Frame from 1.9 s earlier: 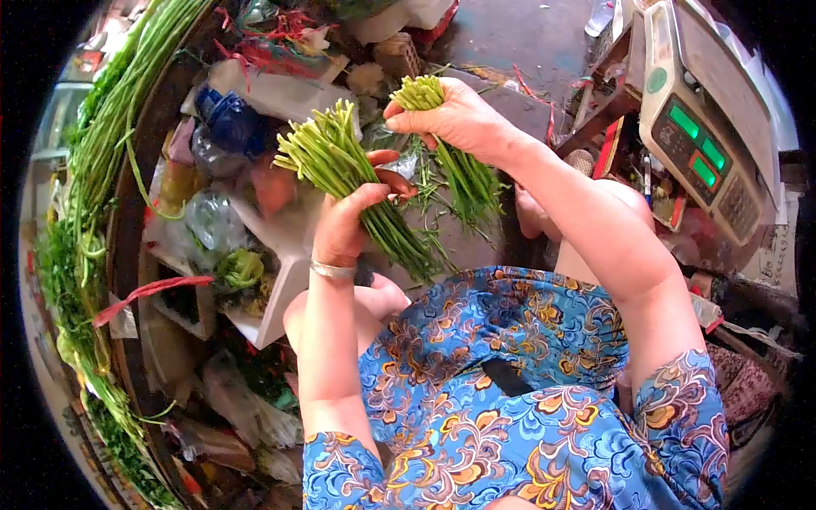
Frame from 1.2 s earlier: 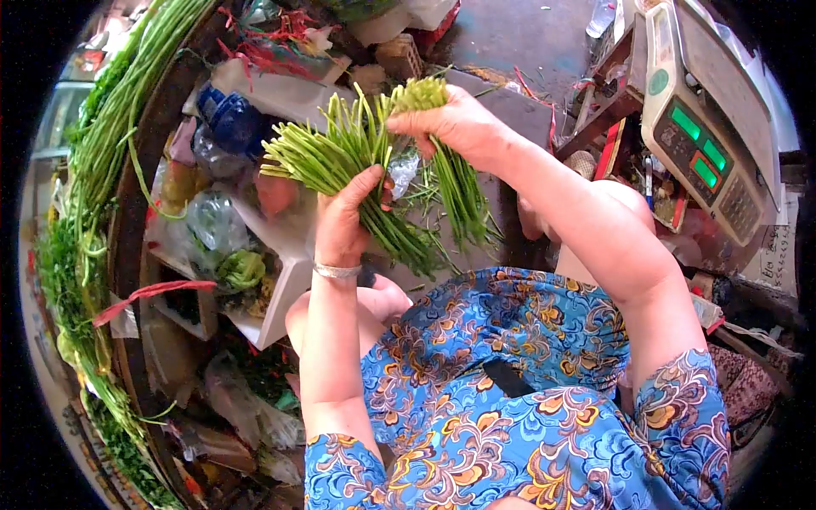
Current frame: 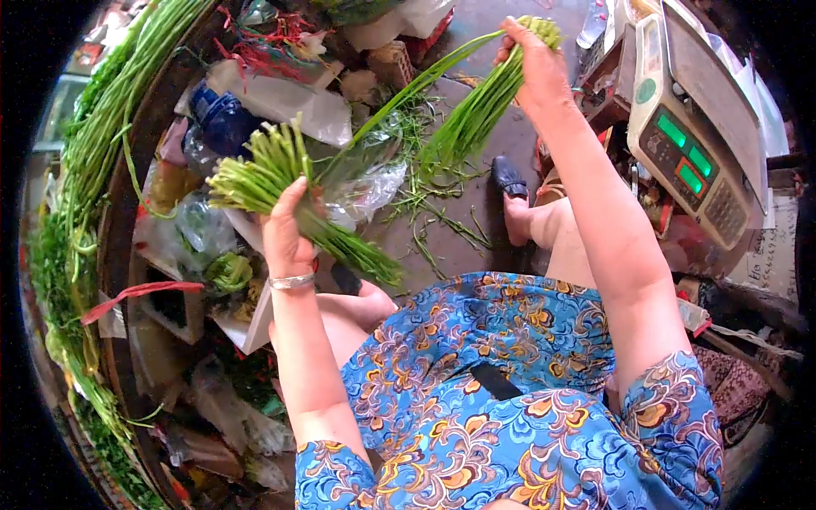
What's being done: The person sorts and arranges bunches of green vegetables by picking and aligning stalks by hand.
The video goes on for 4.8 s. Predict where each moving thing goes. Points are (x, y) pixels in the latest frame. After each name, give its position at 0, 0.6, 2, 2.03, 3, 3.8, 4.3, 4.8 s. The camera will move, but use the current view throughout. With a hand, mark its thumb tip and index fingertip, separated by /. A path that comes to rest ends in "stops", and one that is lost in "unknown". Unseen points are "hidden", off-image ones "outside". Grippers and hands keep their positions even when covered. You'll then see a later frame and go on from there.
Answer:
bunch of green vegetable stalks: (293, 204) (324, 185) (327, 181) (326, 181) (340, 183) (298, 205) (356, 187) (324, 187)
aligned bunch of green vegetable stalks: (495, 92) (434, 161) (442, 121) (445, 115) (425, 156) (496, 82) (432, 154) (455, 116)
left hand: (299, 180)/(299, 178) (343, 168)/(334, 158) (357, 176)/(349, 164) (355, 177)/(347, 164) (362, 173)/(365, 163) (314, 183)/(307, 177) (388, 187)/(389, 175) (351, 179)/(348, 173)
right hand: (508, 24)/(508, 30) (372, 136)/(375, 132) (406, 77)/(411, 83) (414, 70)/(421, 76) (371, 139)/(369, 130) (496, 24)/(494, 24) (379, 121)/(382, 125) (433, 60)/(439, 64)

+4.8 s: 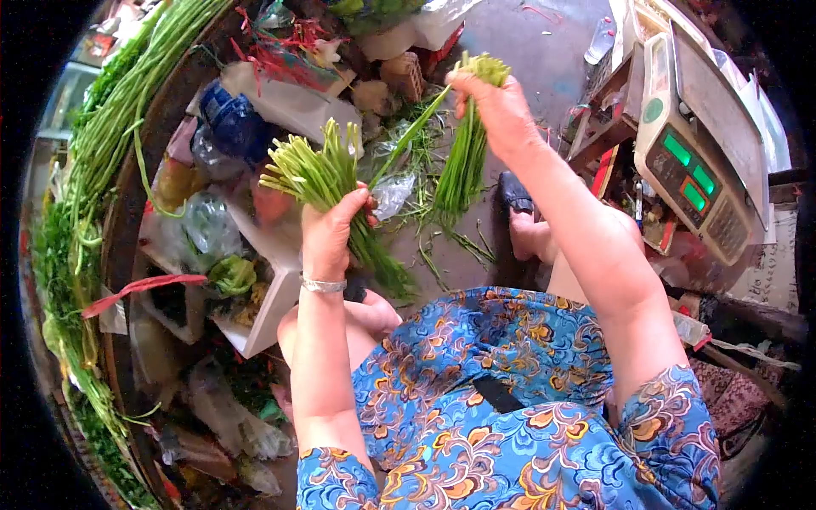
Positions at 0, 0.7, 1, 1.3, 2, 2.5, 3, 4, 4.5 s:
bunch of green vegetable stalks: (338, 198) (333, 200) (356, 195) (347, 195) (335, 198) (340, 199) (304, 213) (360, 189) (360, 191)
aligned bunch of green vegetable stalks: (469, 134) (468, 139) (438, 173) (452, 145) (470, 133) (456, 129) (513, 104) (469, 128) (465, 129)
left hand: (366, 191)/(363, 184) (358, 192)/(358, 182) (388, 192)/(385, 180) (376, 189)/(372, 184) (362, 193)/(357, 187) (367, 195)/(365, 190) (324, 192)/(317, 185) (395, 188)/(387, 177) (389, 186)/(389, 177)
right hand: (450, 78)/(455, 82) (434, 93)/(436, 91) (386, 146)/(389, 145) (417, 104)/(425, 108) (434, 92)/(439, 91) (431, 80)/(438, 86) (516, 41)/(520, 50) (442, 77)/(448, 82) (435, 81)/(440, 87)

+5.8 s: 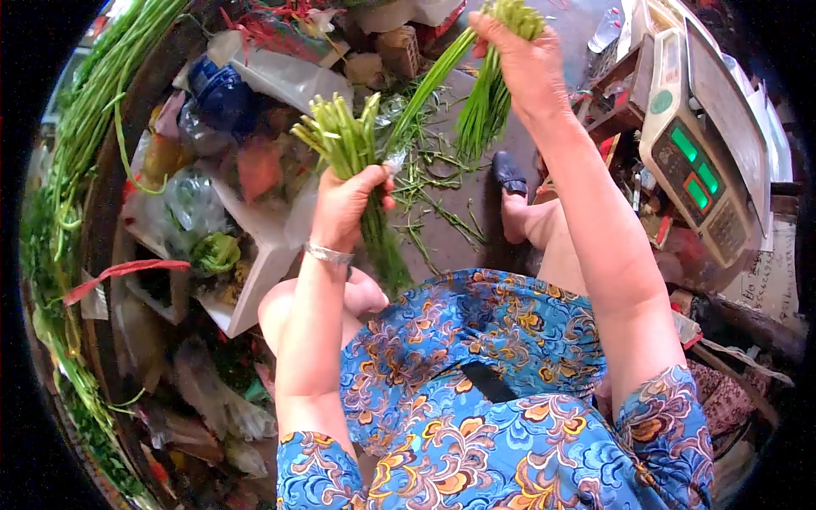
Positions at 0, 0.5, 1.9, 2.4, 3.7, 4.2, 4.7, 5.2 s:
bunch of green vegetable stalks: (357, 168) (321, 170) (366, 158) (367, 152) (363, 153) (369, 151) (357, 164) (366, 166)
aligned bunch of green vegetable stalks: (492, 79) (523, 86) (471, 115) (458, 127) (444, 140) (437, 133) (489, 100) (508, 93)
left hand: (385, 167)/(384, 166) (354, 156)/(346, 156) (400, 154)/(396, 146) (404, 143)/(402, 135) (394, 144)/(391, 135) (398, 148)/(395, 140) (393, 154)/(389, 152) (401, 175)/(395, 173)
right hand: (479, 15)/(485, 25) (529, 10)/(540, 19) (430, 54)/(439, 61) (413, 69)/(422, 70) (398, 88)/(406, 86) (396, 88)/(405, 85) (457, 33)/(464, 39) (492, 21)/(495, 26)

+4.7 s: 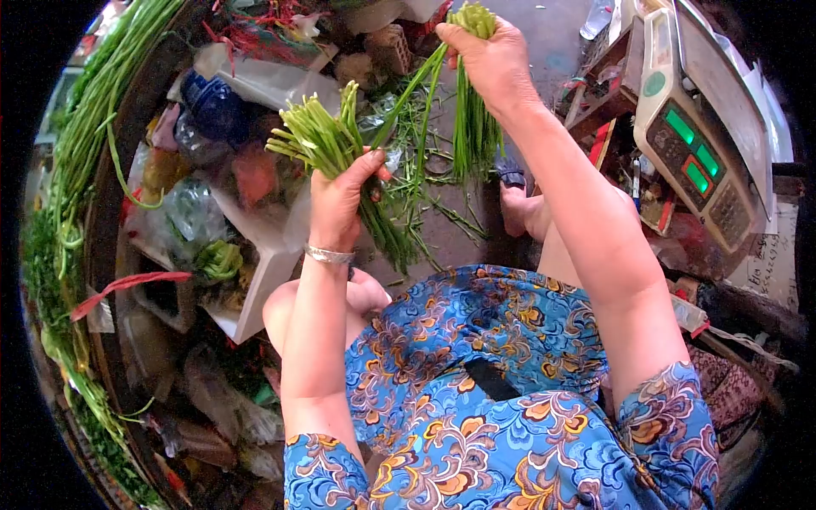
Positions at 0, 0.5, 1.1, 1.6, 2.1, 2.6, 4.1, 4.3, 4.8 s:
bunch of green vegetable stalks: (344, 166) (355, 167) (343, 166) (332, 168) (321, 170) (299, 180) (275, 194) (298, 181) (336, 170)
aligned bunch of green vegetable stalks: (474, 92) (494, 83) (458, 127) (434, 132) (431, 140) (482, 82) (492, 77) (460, 87) (412, 139)
left hand: (380, 154)/(376, 152) (390, 174)/(384, 172) (380, 165)/(376, 140) (360, 152)/(367, 148) (345, 157)/(352, 152) (319, 160)/(316, 159) (296, 171)/(289, 165) (327, 166)/(325, 155) (371, 168)/(370, 157)
right hand: (436, 26)/(444, 32) (472, 12)/(476, 17) (400, 90)/(407, 88) (384, 89)/(390, 94) (381, 100)/(385, 103) (490, 9)/(494, 19) (510, 9)/(512, 14) (447, 31)/(446, 31) (373, 96)/(378, 100)

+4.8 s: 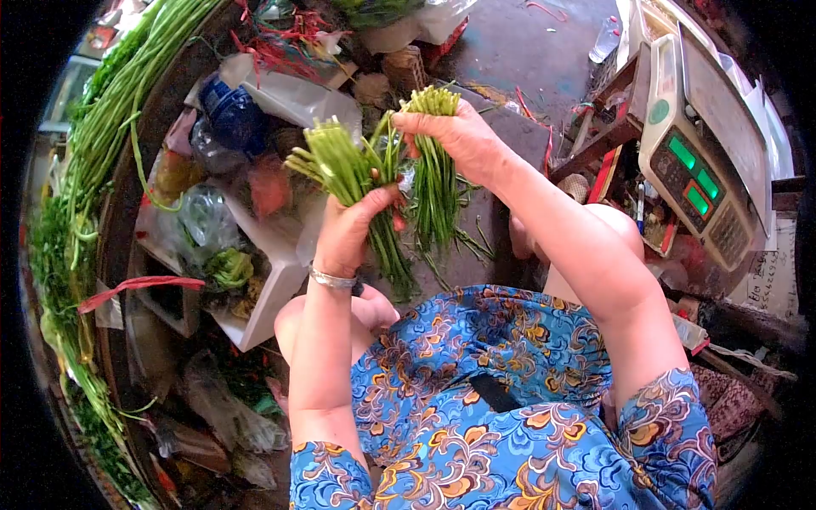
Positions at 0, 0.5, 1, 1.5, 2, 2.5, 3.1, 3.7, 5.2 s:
bunch of green vegetable stalks: (360, 189) (313, 200) (323, 195) (356, 189) (314, 196) (324, 187) (346, 186) (368, 184) (316, 191)
aligned bunch of green vegetable stalks: (433, 163) (495, 115) (465, 130) (443, 172) (473, 127) (445, 162) (435, 184) (434, 175) (491, 110)
left hand: (393, 189)/(392, 177) (338, 182)/(332, 174) (355, 179)/(352, 174) (392, 189)/(387, 181) (344, 183)/(337, 179) (356, 171)/(354, 169) (373, 172)/(375, 170) (410, 182)/(406, 170) (355, 182)/(348, 167)
right hand: (399, 121)/(403, 125) (491, 51)/(496, 56) (447, 81)/(444, 84) (392, 134)/(389, 133) (449, 70)/(456, 76) (400, 120)/(410, 122) (387, 168)/(393, 165) (388, 152)/(389, 149) (478, 55)/(479, 53)

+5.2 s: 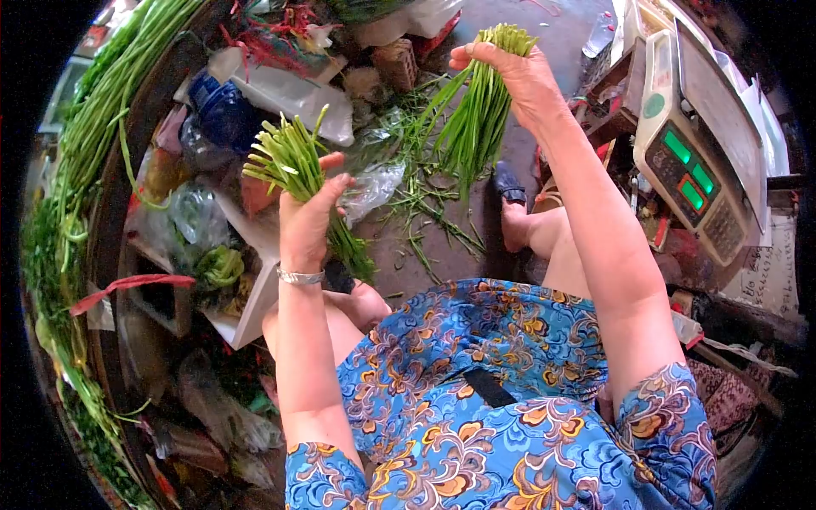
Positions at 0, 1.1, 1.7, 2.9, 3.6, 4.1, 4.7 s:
bunch of green vegetable stalks: (306, 185) (292, 202) (340, 183) (282, 192) (352, 171) (354, 174) (341, 182)
aligned bunch of green vegetable stalks: (485, 102) (490, 104) (444, 156) (489, 120) (432, 164) (436, 162) (452, 134)
left hand: (345, 175)/(338, 160) (319, 182)/(316, 177) (378, 189)/(379, 174) (303, 175)/(292, 168) (383, 175)/(383, 169) (387, 177)/(386, 170) (376, 182)/(376, 175)
right hand: (472, 45)/(473, 44) (487, 40)/(492, 43) (386, 126)/(389, 119) (455, 68)/(453, 67) (387, 148)/(387, 144) (392, 143)/(395, 142) (416, 92)/(423, 95)

